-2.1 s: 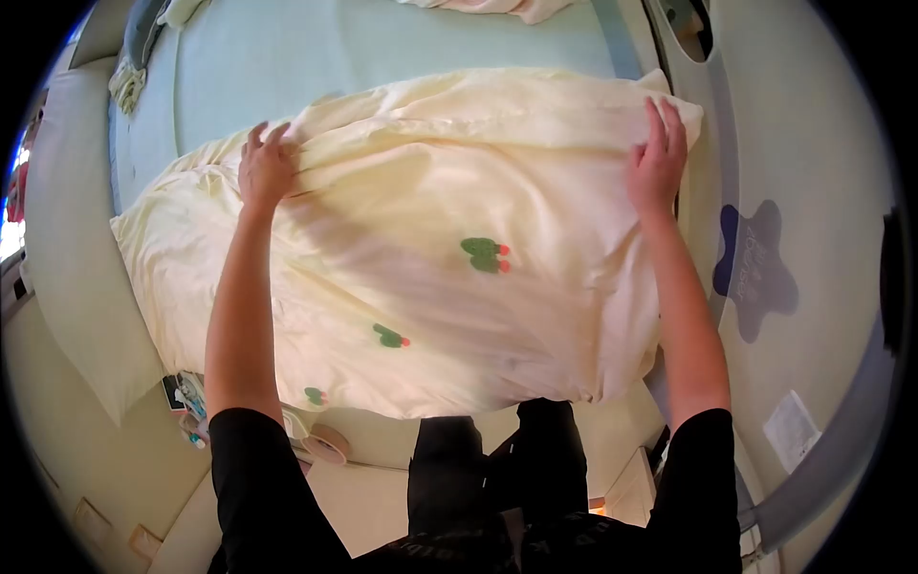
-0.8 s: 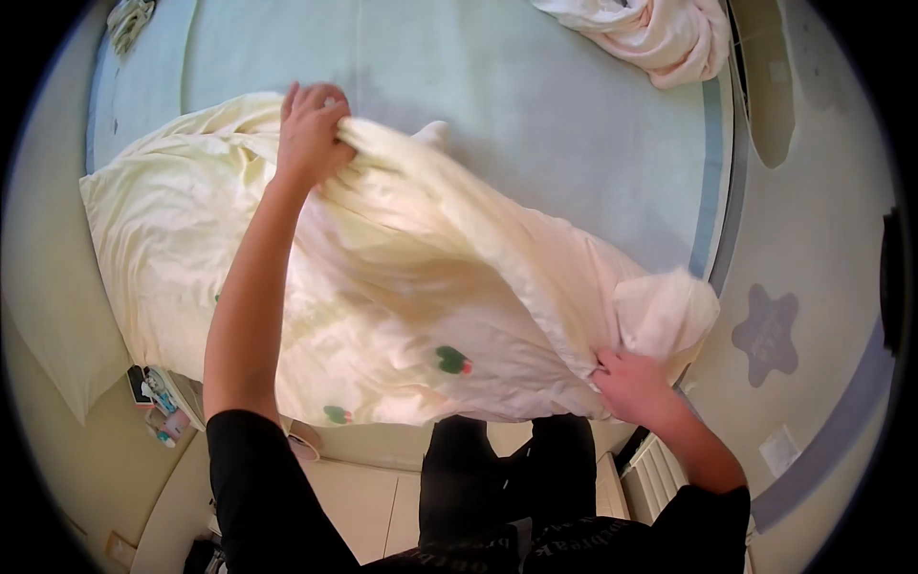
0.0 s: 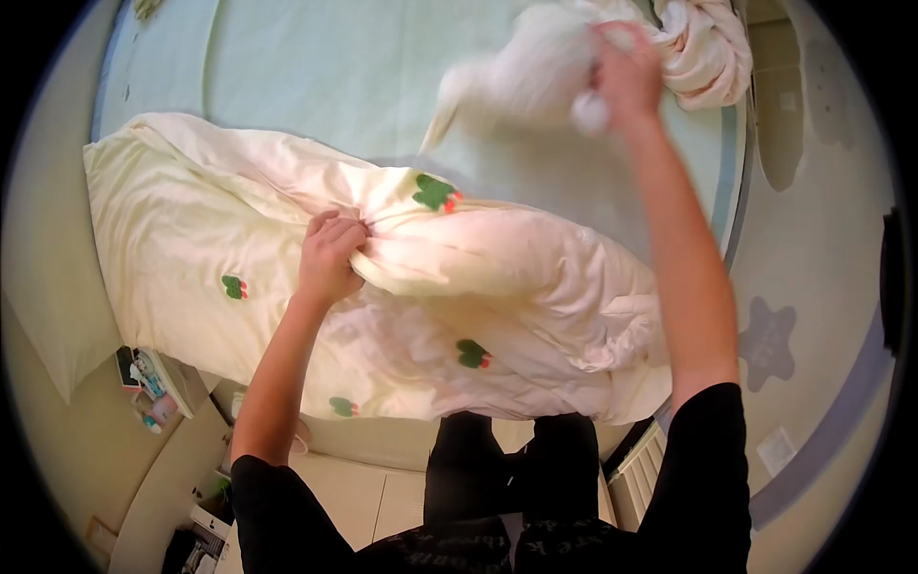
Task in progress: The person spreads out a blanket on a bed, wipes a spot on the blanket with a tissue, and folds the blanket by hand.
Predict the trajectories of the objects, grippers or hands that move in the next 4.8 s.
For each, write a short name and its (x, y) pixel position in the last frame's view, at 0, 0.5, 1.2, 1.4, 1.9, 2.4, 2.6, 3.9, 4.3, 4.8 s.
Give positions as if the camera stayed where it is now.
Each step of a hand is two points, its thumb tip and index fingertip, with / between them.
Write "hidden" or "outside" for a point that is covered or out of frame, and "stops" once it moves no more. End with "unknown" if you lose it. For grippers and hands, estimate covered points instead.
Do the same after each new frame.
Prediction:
cream blanket with green motifs: (380, 287) (448, 286) (551, 253) (548, 251) (540, 238) (543, 238) (556, 241) (410, 203) (404, 203) (398, 189)
white plush toy: (534, 69) (625, 55) stops
left hand: (362, 247)/(355, 246) (446, 242)/(456, 198) (504, 84)/(498, 61) (459, 136)/(444, 99) (416, 131)/(402, 124) (408, 128)/(394, 121) (401, 115)/(392, 120) (245, 103)/(243, 99) (272, 135)/(260, 121) (195, 93)/(195, 78)
right hand: (585, 30)/(591, 34) (609, 332)/(612, 290) (747, 188)/(761, 175) (732, 215)/(750, 202) (779, 181)/(784, 175) (759, 178)/(755, 181) (762, 179)/(758, 183) (635, 147)/(645, 123) stops

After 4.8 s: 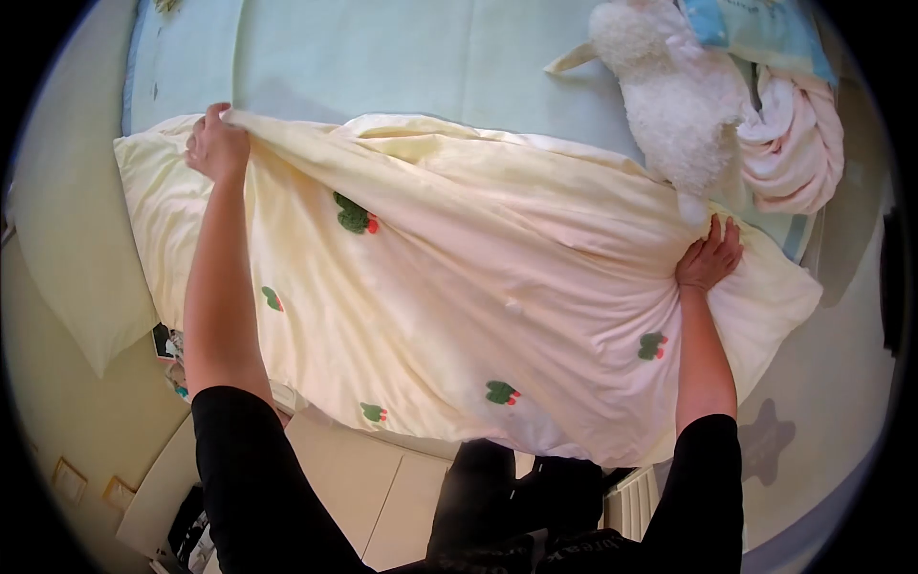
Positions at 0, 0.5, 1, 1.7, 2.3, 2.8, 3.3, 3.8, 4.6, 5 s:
cream blanket with green motifs: (452, 284) (467, 276) (499, 284) (542, 321) (526, 339) (521, 340) (522, 347) (497, 316) (408, 292) (392, 294)
left hand: (222, 129)/(221, 108) (363, 82)/(371, 79) (488, 146)/(478, 141) (554, 422)/(558, 401) (396, 417)/(408, 409) (376, 431)/(377, 426) (377, 427)/(379, 419) (382, 423)/(365, 416) (348, 396)/(330, 387) (288, 388)/(293, 383)
right hand: (701, 236)/(717, 213) (701, 235)/(716, 213) (699, 236)/(714, 213) (719, 305)/(743, 289) (663, 446)/(682, 448) (619, 455)/(632, 444) (645, 478)/(639, 475) (638, 459)/(659, 460) (623, 353)/(653, 333) (598, 362)/(622, 347)

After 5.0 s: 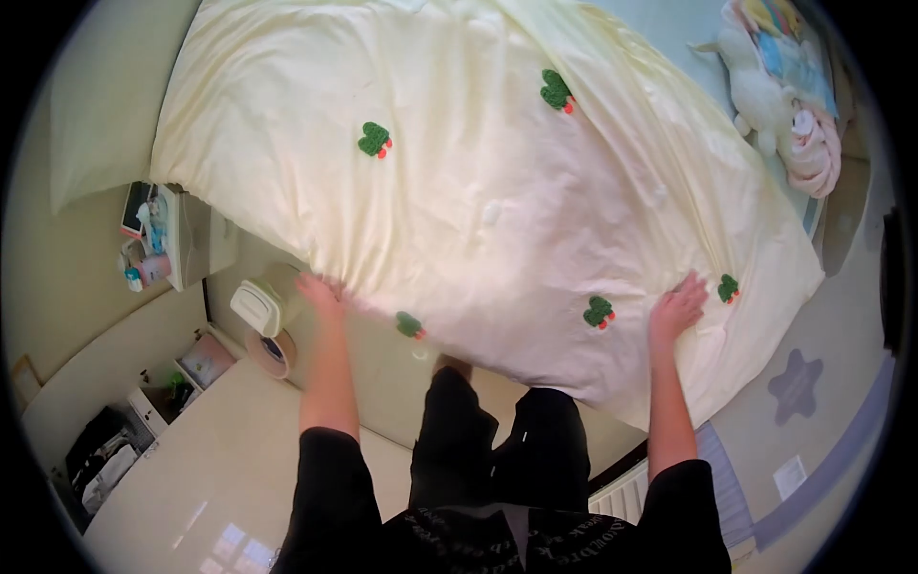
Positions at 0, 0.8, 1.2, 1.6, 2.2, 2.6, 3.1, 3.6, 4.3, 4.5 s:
cream blanket with green motifs: (480, 194) (361, 179) (341, 168) (333, 163) (235, 161) (400, 168) stops
white tissue: hidden hidden hidden hidden hidden hidden (164, 238) (202, 193) (334, 130) (371, 121)
left hand: (303, 271)/(303, 273) (262, 247)/(268, 250) (266, 190)/(252, 171) (244, 182)/(230, 172) (188, 188)/(203, 194) (174, 233)/(172, 231) (164, 236)/(164, 236) (201, 199)/(199, 192) (345, 110)/(361, 94) (351, 108)/(366, 75)
right hand: (671, 289)/(695, 272) (435, 303)/(473, 257) (436, 303)/(472, 258) (434, 303)/(471, 260) (217, 224)/(203, 198) (227, 209)/(217, 182) (236, 207)/(222, 180) (201, 205)/(205, 189) (336, 133)/(337, 123) (368, 124)/(370, 119)

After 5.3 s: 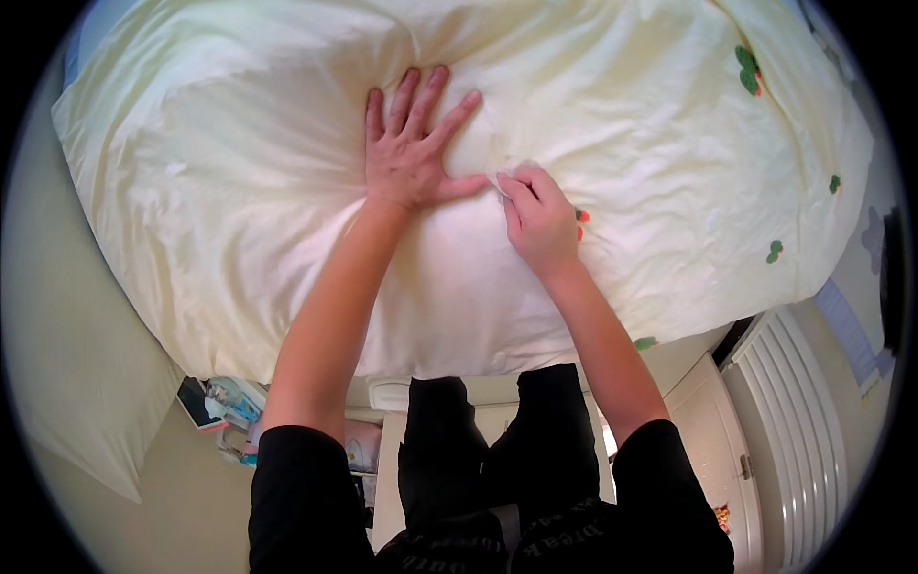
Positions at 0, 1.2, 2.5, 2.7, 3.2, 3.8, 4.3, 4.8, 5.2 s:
white tissue: (499, 182) (525, 154) (526, 149) (504, 156) (508, 180) (488, 178) (484, 231) (501, 165) (498, 172)
left hand: (488, 174)/(476, 95) (465, 157)/(474, 98) (458, 151)/(475, 102) stops
right hand: (508, 184)/(504, 174) (532, 162)/(528, 146) (519, 166)/(511, 154) (500, 170)/(494, 160) (501, 193)/(498, 184) (490, 189)/(483, 179) (486, 242)/(491, 221) (507, 182)/(536, 137) (509, 179)/(541, 142)

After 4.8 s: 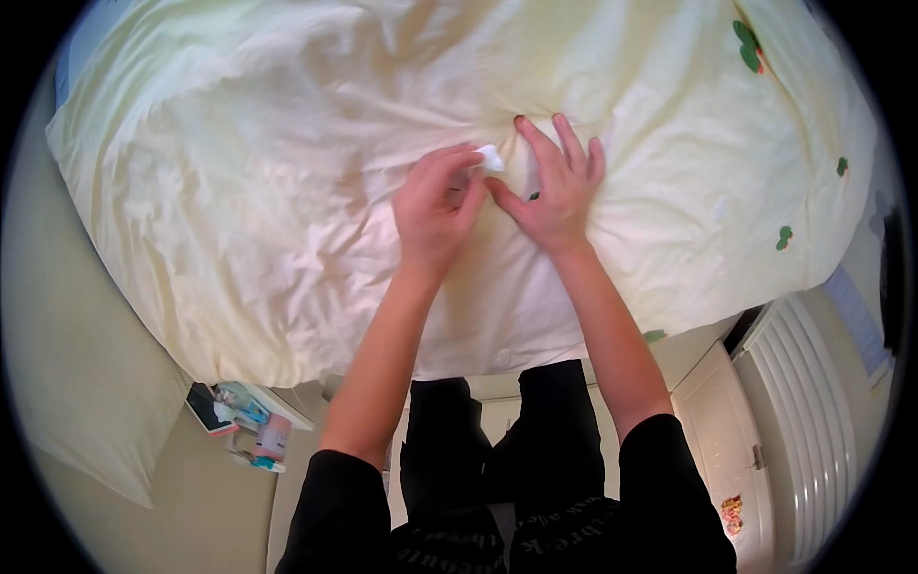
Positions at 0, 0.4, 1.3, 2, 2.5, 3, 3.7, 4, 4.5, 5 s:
white tissue: (486, 158) (486, 164) (504, 157) (494, 160) (473, 162) (458, 177) hidden hidden hidden hidden
left hand: (479, 172)/(476, 152) (475, 172)/(484, 154) (488, 158)/(500, 146) (479, 167)/(490, 153) (450, 163)/(458, 153) (464, 197)/(454, 174) (471, 190)/(484, 176) (489, 186)/(497, 181) (460, 175)/(471, 168) (468, 189)/(476, 182)
right hand: (496, 175)/(524, 126) (499, 171)/(529, 130) (497, 168)/(532, 127) (492, 168)/(538, 124) (486, 186)/(525, 137) (482, 188)/(500, 163) (479, 186)/(507, 149) stops

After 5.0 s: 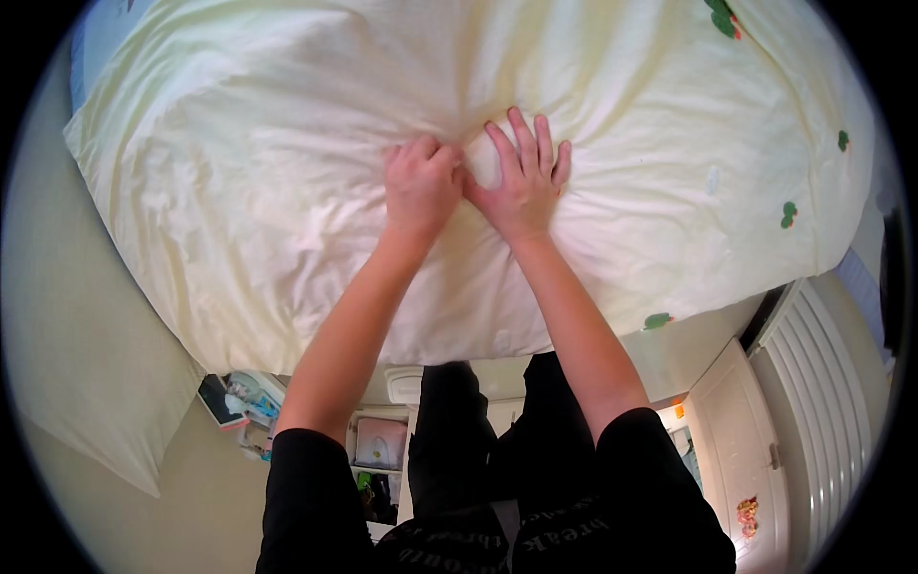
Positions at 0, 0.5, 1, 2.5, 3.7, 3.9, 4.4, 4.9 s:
white tissue: hidden hidden hidden hidden (459, 147) (458, 148) (517, 172) (616, 178)
left hand: (456, 169)/(463, 161) (473, 170)/(477, 163) (470, 153)/(474, 148) (465, 155)/(472, 148) (460, 153)/(458, 140) (460, 152)/(458, 138) (519, 180)/(518, 165) (616, 196)/(614, 187)
right hand: (473, 165)/(489, 129) (475, 164)/(492, 127) (473, 161)/(491, 126) (462, 167)/(490, 124) (483, 266)/(483, 261) (512, 291)/(516, 290) (632, 381)/(634, 380) (641, 170)/(650, 160)

